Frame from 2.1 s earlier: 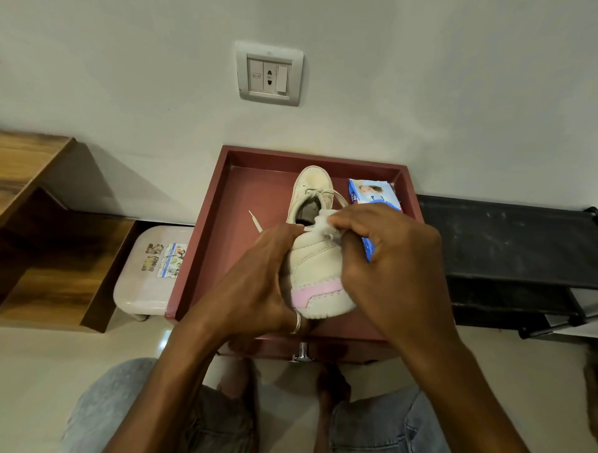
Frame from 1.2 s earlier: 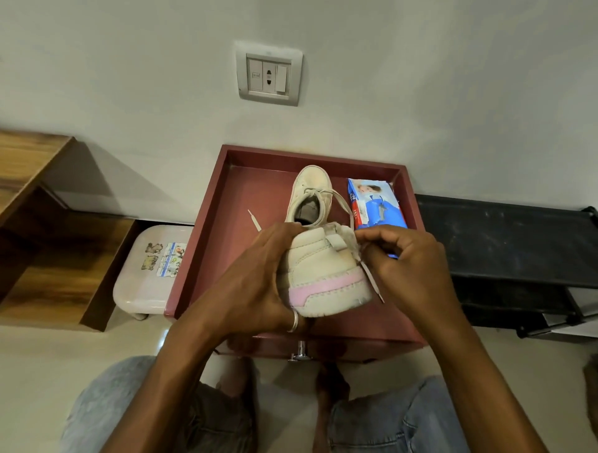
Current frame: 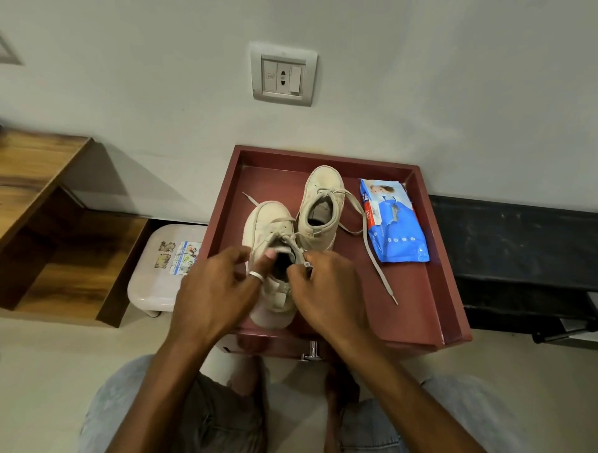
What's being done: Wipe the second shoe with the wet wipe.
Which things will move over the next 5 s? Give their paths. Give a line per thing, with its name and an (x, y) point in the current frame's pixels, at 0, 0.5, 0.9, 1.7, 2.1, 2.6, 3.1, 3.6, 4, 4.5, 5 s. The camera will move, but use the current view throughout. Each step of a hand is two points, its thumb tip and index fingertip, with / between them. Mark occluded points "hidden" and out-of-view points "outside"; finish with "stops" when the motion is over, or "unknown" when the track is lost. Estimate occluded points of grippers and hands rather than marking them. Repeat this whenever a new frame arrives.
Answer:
cream sneaker with pink heel stripe: (273, 260) (265, 265) (266, 266) (266, 268) (269, 273) (269, 272) (269, 272) (268, 267) (266, 266) (269, 270) (263, 250)
crumpled white wet wipe: (305, 264) (284, 265) (281, 271) (267, 229) (250, 226) (255, 213) (244, 226) (277, 205) (264, 203) (237, 221) (301, 215)
left hand: (271, 251)/(259, 249) (250, 280)/(249, 285) (249, 280)/(252, 286) (255, 277)/(249, 277) (249, 275)/(241, 278) (249, 273)/(242, 275) (251, 272)/(243, 278) (251, 269)/(243, 273) (252, 273)/(244, 278) (248, 274)/(244, 279) (241, 255)/(238, 267)
right hand: (297, 262)/(309, 280) (283, 269)/(278, 275) (286, 277)/(276, 265) (282, 224)/(268, 217) (262, 219)/(256, 218) (266, 206)/(262, 207) (264, 222)/(251, 225) (288, 215)/(285, 214) (276, 203)/(265, 203) (252, 234)/(235, 240) (321, 215)/(302, 199)

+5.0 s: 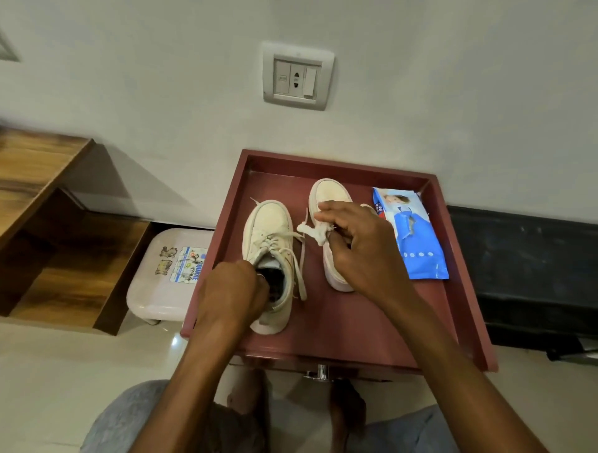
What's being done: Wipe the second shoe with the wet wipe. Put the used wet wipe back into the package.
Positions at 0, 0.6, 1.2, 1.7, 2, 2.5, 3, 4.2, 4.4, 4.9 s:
cream sneaker with pink heel stripe: (270, 262) (278, 254) (276, 247) stops
cream lace-up sneaker: (335, 234) (335, 234) (332, 219) (327, 227) stops
crumpled white wet wipe: (315, 231) (362, 224) (424, 216) (418, 208) (417, 214) (401, 230) (396, 234) (406, 234) (409, 227) (408, 226)
left hand: (248, 272)/(245, 285) (282, 240)/(260, 213) (346, 254)/(347, 235) (406, 251)/(406, 230) (395, 257)/(396, 241) (396, 262)/(395, 245) (393, 266)/(390, 249) (397, 263)/(392, 246) (403, 262)/(395, 240) (317, 230)/(309, 210)
right hand: (337, 231)/(317, 214) (373, 227)/(369, 215) (437, 214)/(432, 205) (430, 208)/(428, 200) (424, 214)/(422, 211) (406, 235)/(409, 225) (399, 233)/(410, 230) (404, 242)/(410, 223) (411, 232)/(414, 213) (372, 221)/(365, 223)

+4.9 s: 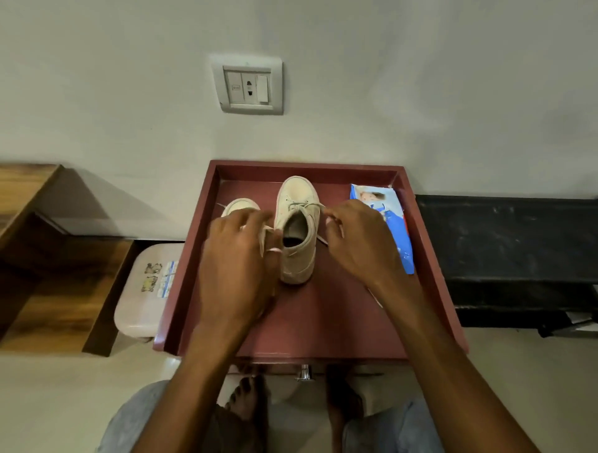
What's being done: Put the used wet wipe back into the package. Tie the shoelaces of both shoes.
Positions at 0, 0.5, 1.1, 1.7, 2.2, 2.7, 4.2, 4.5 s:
cream sneaker with pink heel stripe: (241, 248) (244, 251) (238, 250) (240, 262) (238, 262) (232, 260) stops
cream lace-up sneaker: (297, 229) (293, 225) (310, 239) (296, 238) stops
left hand: (275, 233)/(267, 214) (260, 293)/(244, 269) (257, 286)/(245, 285) (214, 228)/(213, 232) (225, 221)/(227, 223) (199, 181)/(191, 169) (218, 144)/(220, 133) (222, 156)/(224, 134)
right hand: (332, 219)/(328, 221) (274, 263)/(287, 240) (307, 275)/(319, 269) (252, 240)/(249, 227) (241, 220)/(235, 215) (257, 148)/(249, 143) (223, 120)/(236, 123) (211, 135)/(225, 159)

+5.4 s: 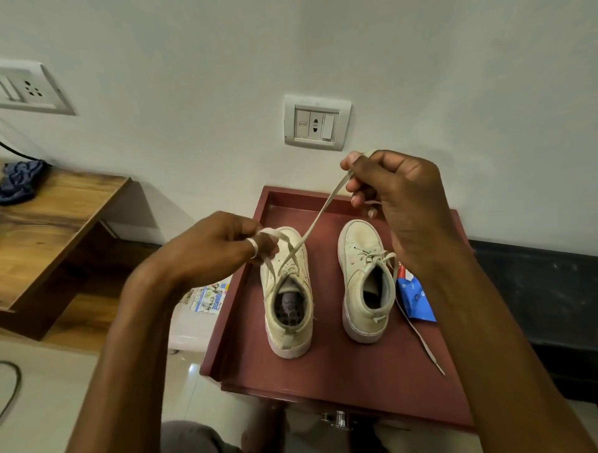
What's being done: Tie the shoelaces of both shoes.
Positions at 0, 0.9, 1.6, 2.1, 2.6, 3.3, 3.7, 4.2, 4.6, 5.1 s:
left hand: (273, 233)/(274, 256) (303, 191)/(305, 221) (313, 216)/(320, 200) (286, 185)/(286, 227) (285, 184)/(296, 218) (185, 257)/(168, 263) (260, 264)/(276, 242) (259, 269)/(271, 268) (257, 277)/(269, 273) (272, 262)/(250, 284)
right hand: (355, 155)/(346, 173) (308, 176)/(302, 189) (325, 183)/(322, 202) (316, 199)/(306, 183) (303, 182)/(295, 177) (376, 215)/(375, 225) (332, 218)/(324, 214) (314, 261)/(302, 261) (316, 270)/(311, 275) (293, 258)/(315, 279)

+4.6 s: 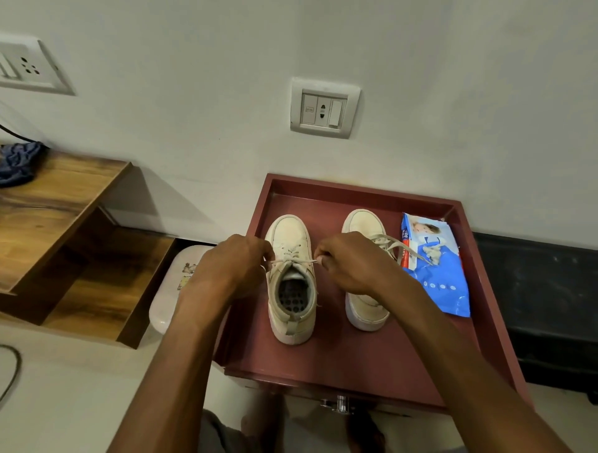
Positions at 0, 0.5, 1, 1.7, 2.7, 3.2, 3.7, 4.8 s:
left hand: (261, 264)/(273, 261) (277, 248)/(255, 270) (279, 225)/(287, 228) (291, 226)/(293, 217) (289, 240)/(288, 222) (298, 235)/(291, 231) (292, 238)/(290, 235) (255, 253)/(256, 243)
right hand: (321, 258)/(316, 263) (299, 245)/(320, 267) (310, 219)/(300, 229) (302, 227)/(300, 221) (297, 233)/(295, 230) (300, 236)/(294, 242) (290, 256)/(295, 250) (335, 254)/(339, 255)

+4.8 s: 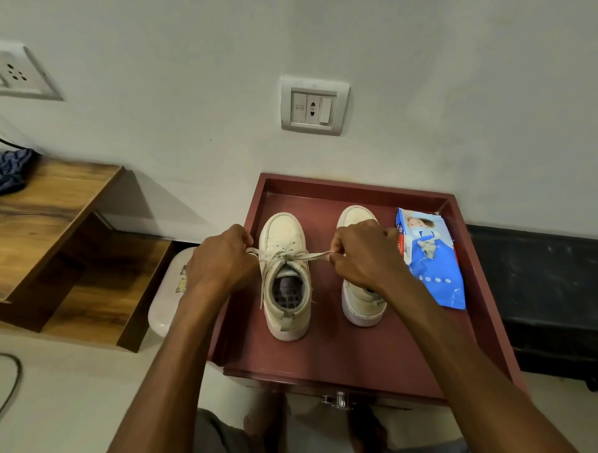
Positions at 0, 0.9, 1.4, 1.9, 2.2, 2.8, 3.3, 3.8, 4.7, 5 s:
cream lace-up sneaker: (362, 266) (362, 266) (362, 266) (362, 266) (362, 266) (372, 266) (371, 279) stops
left hand: (250, 253)/(251, 242) (263, 260)/(274, 255) (261, 263)/(273, 259) (282, 278)/(282, 257) (278, 279)/(281, 257) (360, 249)/(352, 234) (357, 274)/(343, 270) (359, 276)/(345, 269) (357, 283)/(346, 282) (365, 287)/(347, 283)
right hand: (330, 251)/(334, 252) (302, 249)/(289, 243) (306, 258)/(300, 255) (293, 276)/(299, 264) (291, 283)/(297, 254) (392, 235)/(403, 251) (382, 279)/(395, 283) (380, 266)/(388, 271) (376, 263)/(390, 273) (373, 267)/(391, 279)

